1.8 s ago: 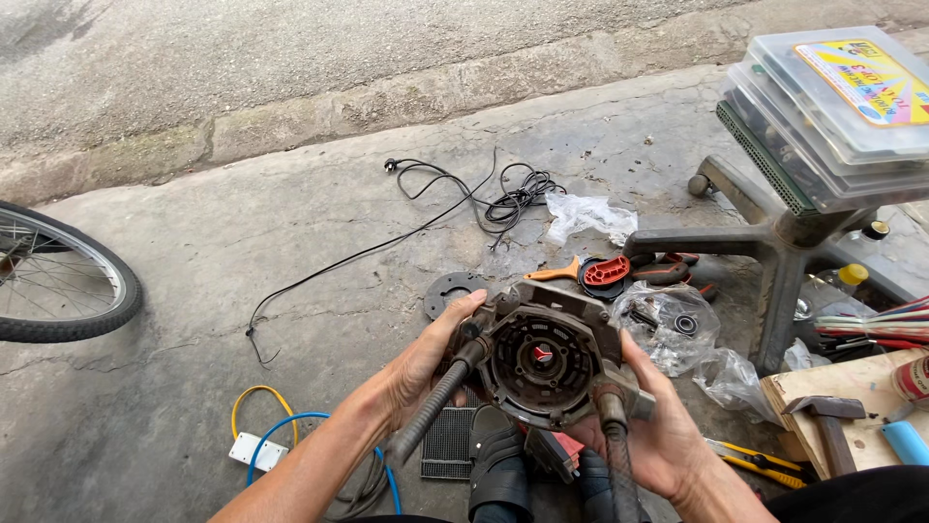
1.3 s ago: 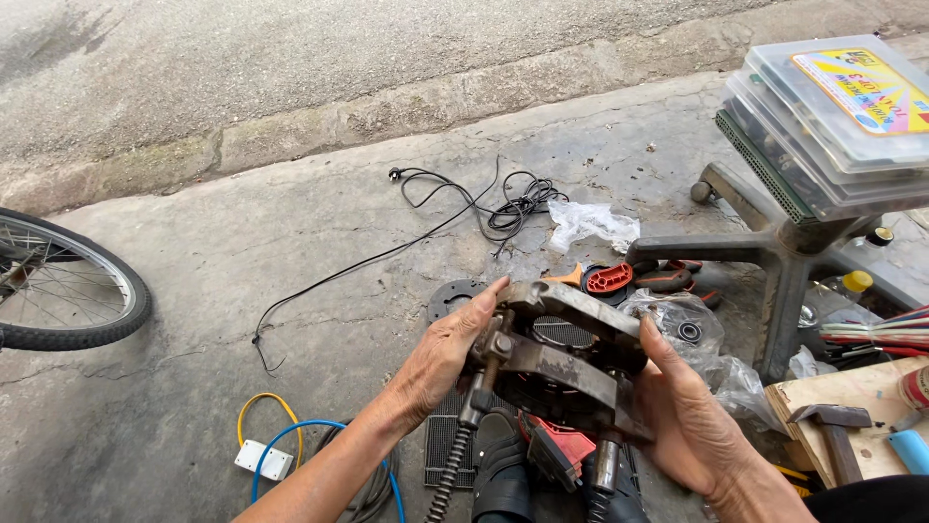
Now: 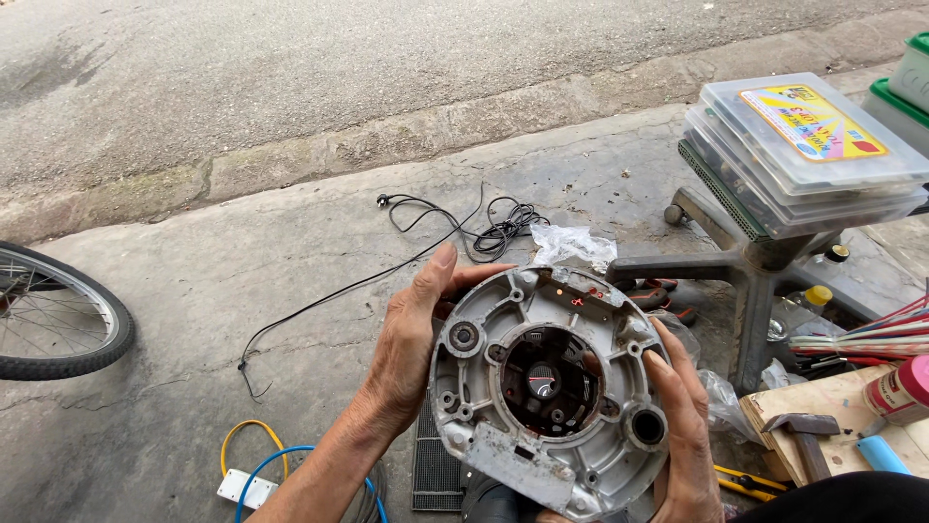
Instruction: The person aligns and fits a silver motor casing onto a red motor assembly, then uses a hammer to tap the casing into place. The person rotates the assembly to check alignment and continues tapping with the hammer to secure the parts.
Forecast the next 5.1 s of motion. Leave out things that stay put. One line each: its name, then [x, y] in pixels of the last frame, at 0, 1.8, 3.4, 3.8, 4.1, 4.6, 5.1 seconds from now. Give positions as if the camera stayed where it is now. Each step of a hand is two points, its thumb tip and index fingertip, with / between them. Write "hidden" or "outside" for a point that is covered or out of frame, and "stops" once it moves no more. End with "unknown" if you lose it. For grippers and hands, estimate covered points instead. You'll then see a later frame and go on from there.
silver metal motor casing with spring posts: [549, 389] [701, 340] [750, 349] [700, 310] [657, 332] [538, 310] [541, 256]
red motor assembly: hidden [539, 450] [544, 424] [543, 432] stops
left hand: [446, 254]/[518, 279] [496, 416]/[505, 405] [495, 378]/[520, 415] [478, 368]/[486, 385] [470, 237]/[522, 252] [471, 268]/[508, 285] [509, 267]/[482, 254]
right hand: [573, 488]/[651, 360] [737, 402]/[810, 346] [800, 413]/[807, 443] [786, 364]/[808, 306] [754, 384]/[747, 265] [641, 252]/[626, 190] [587, 270]/[576, 289]

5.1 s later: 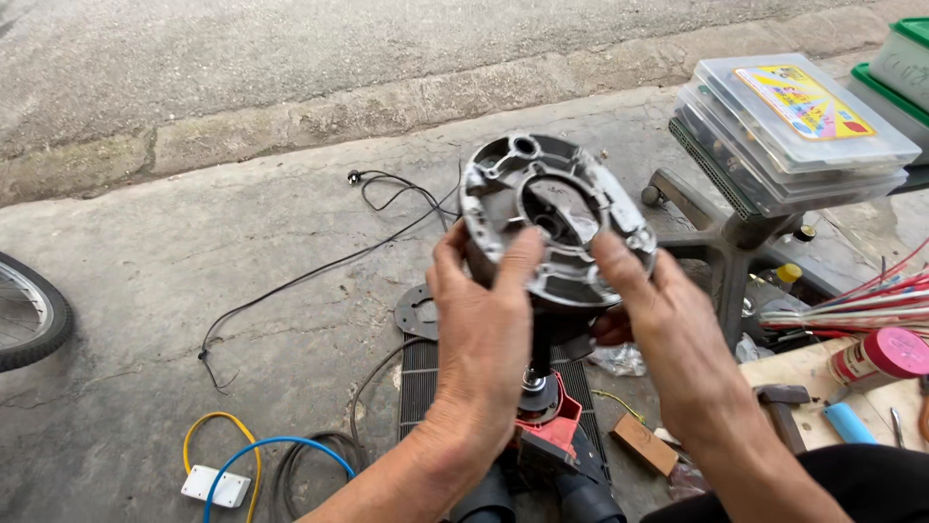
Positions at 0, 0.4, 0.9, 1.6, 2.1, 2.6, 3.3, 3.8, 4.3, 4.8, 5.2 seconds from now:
silver metal motor casing with spring posts: [556, 230] [630, 248] [573, 286] [559, 298] [557, 304] [555, 310] [559, 307] [553, 320] [549, 333] [547, 345] [541, 345]
left hand: [526, 241]/[487, 228] [567, 219]/[527, 241] [508, 278]/[532, 314] [484, 282]/[499, 317] [487, 288]/[484, 336] [490, 295]/[484, 344] [491, 294]/[487, 338] [488, 307]/[482, 347] [489, 323]/[482, 364] [487, 337]/[484, 373] [476, 343]/[479, 375]
right hand: [611, 244]/[586, 266] [699, 248]/[688, 277] [621, 263]/[611, 281] [603, 274]/[597, 292] [603, 282]/[589, 291] [599, 287]/[585, 294] [605, 286]/[590, 290] [597, 299]/[583, 301] [588, 312]/[571, 313] [590, 324]/[578, 334] [583, 328]/[590, 347]

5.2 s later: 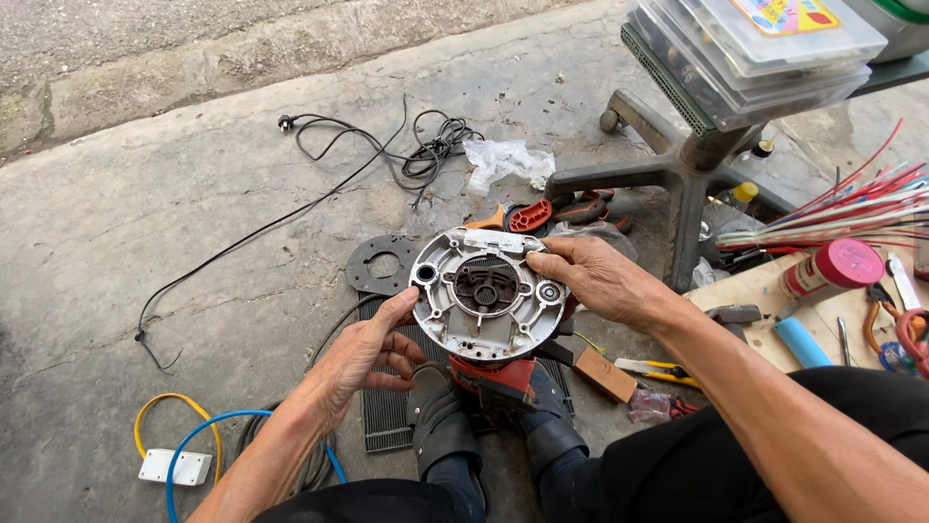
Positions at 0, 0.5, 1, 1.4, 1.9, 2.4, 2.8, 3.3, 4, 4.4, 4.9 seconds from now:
silver metal motor casing with spring posts: [488, 295] [484, 299] [493, 306] [505, 323] [493, 318] [499, 315] [520, 320] [510, 346] [499, 349] stops
red motor assembly: [496, 382] [496, 382] [496, 382] [496, 382] [450, 380] [401, 385] [429, 384] hidden hidden hidden hidden
left hand: [414, 300]/[427, 331] [431, 257]/[384, 252] [453, 249]/[458, 279] [469, 268]/[476, 295] [458, 257]/[469, 286] [471, 262]/[449, 308] [490, 257]/[464, 301] [484, 282]/[455, 318] [473, 283]/[478, 335] [481, 289]/[456, 328] [482, 293]/[472, 336]
right hand: [531, 272]/[540, 292] [528, 275]/[517, 272] [525, 262]/[537, 283] [553, 290]/[544, 308] [537, 287]/[535, 315] [555, 294]/[558, 298] [570, 296]/[576, 297] [571, 324]/[549, 340] [559, 324]/[543, 351] [565, 326]/[545, 349] [564, 334]/[546, 352]

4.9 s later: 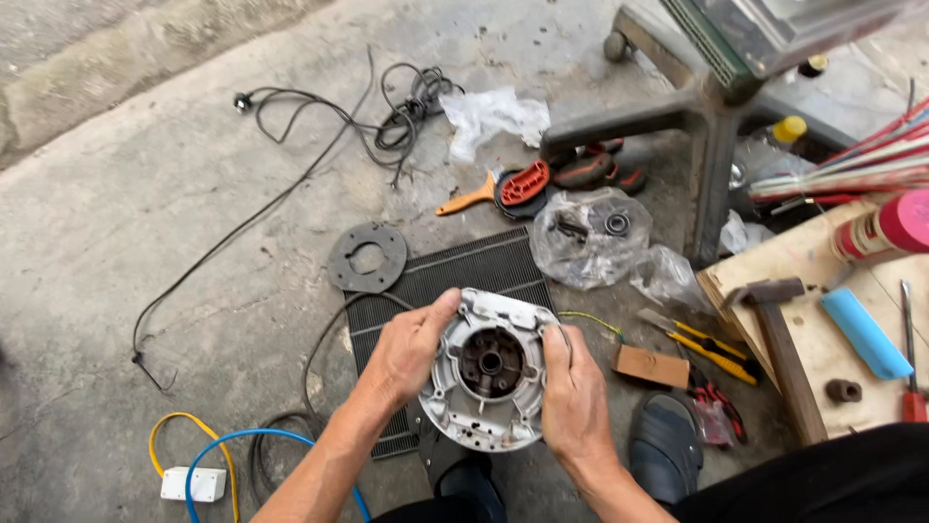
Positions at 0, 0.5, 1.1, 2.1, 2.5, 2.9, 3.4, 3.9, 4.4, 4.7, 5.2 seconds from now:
silver metal motor casing with spring posts: [489, 369] [490, 380] [489, 376] [462, 360] [457, 354] [471, 345] [459, 346] [419, 368] [399, 386] [404, 383] [410, 378]
red motor assembly: hidden hidden hidden hidden [499, 359] [498, 367] [496, 369] [463, 389] [458, 389] [460, 385] [464, 379]
left hand: [457, 308]/[454, 354] [456, 312]/[467, 342] [455, 315]/[453, 301] [510, 379]/[517, 321] [482, 370]/[489, 343] [490, 350]/[501, 328] [499, 379]/[499, 322] [390, 383]/[385, 321] [367, 375]/[367, 345] unknown
right hand: [559, 346]/[541, 363] [554, 348]/[540, 361] [550, 346]/[538, 356] [514, 364]/[510, 341] [571, 315]/[547, 323] [526, 367]/[512, 377] [523, 372]/[504, 388] [501, 390]/[492, 385] [505, 384]/[495, 388] [564, 333]/[558, 334] [566, 300]/[565, 283]

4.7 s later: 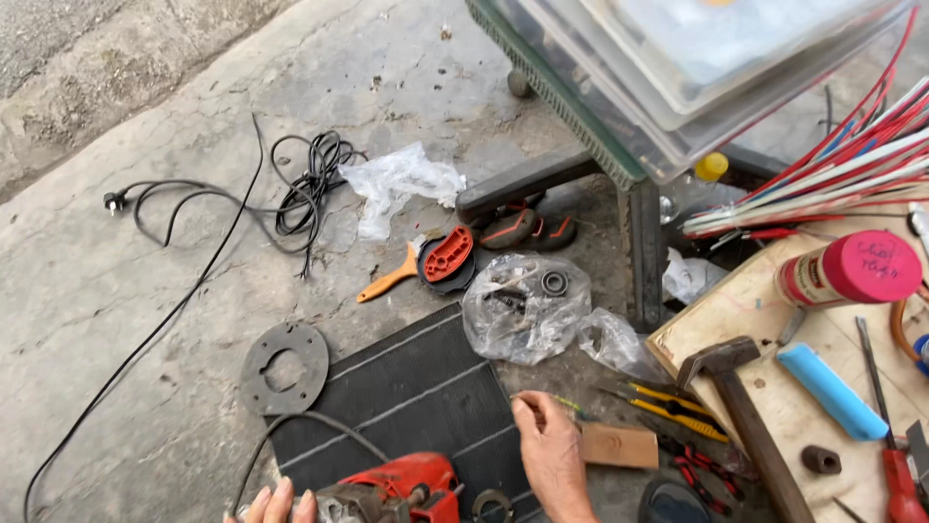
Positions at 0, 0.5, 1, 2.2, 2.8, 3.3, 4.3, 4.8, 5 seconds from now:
silver metal motor casing with spring posts: outside outside [357, 511] outside outside stops
red motor assembly: [415, 502] [418, 492] [421, 483] [419, 521] [420, 514] stops
right hand: [521, 413]/[516, 412] [519, 366]/[516, 346] [526, 379]/[527, 368] [470, 487]/[469, 487] [461, 475]/[464, 486] [449, 464]/[449, 487] [453, 454]/[461, 494] [509, 455]/[504, 463] [506, 440]/[492, 448]

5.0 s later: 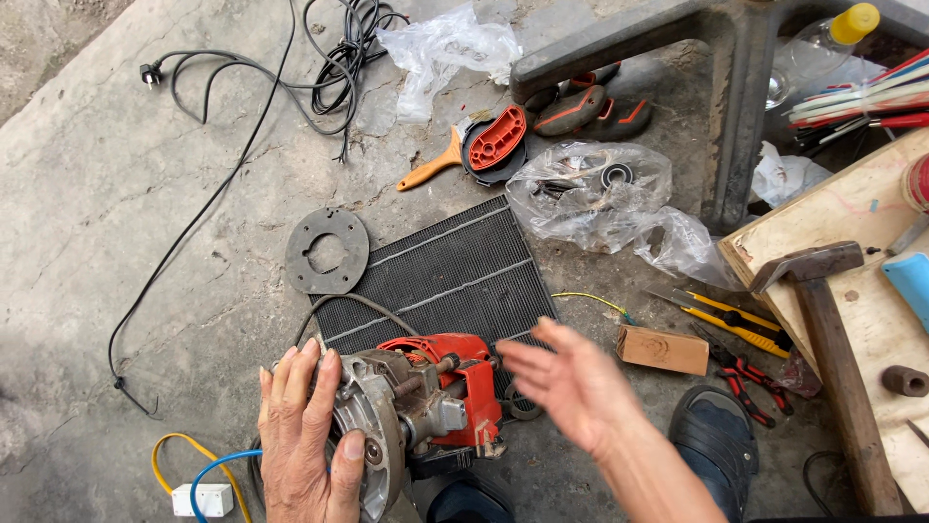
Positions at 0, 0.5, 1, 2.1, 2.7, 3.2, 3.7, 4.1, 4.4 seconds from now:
right hand: [542, 328]/[525, 337] [537, 335]/[542, 343] [518, 340]/[509, 351] [535, 336]/[530, 338] [519, 332]/[523, 336] [525, 347]/[531, 351] [517, 338]/[509, 340] [499, 377]/[486, 360] [515, 404]/[481, 349]

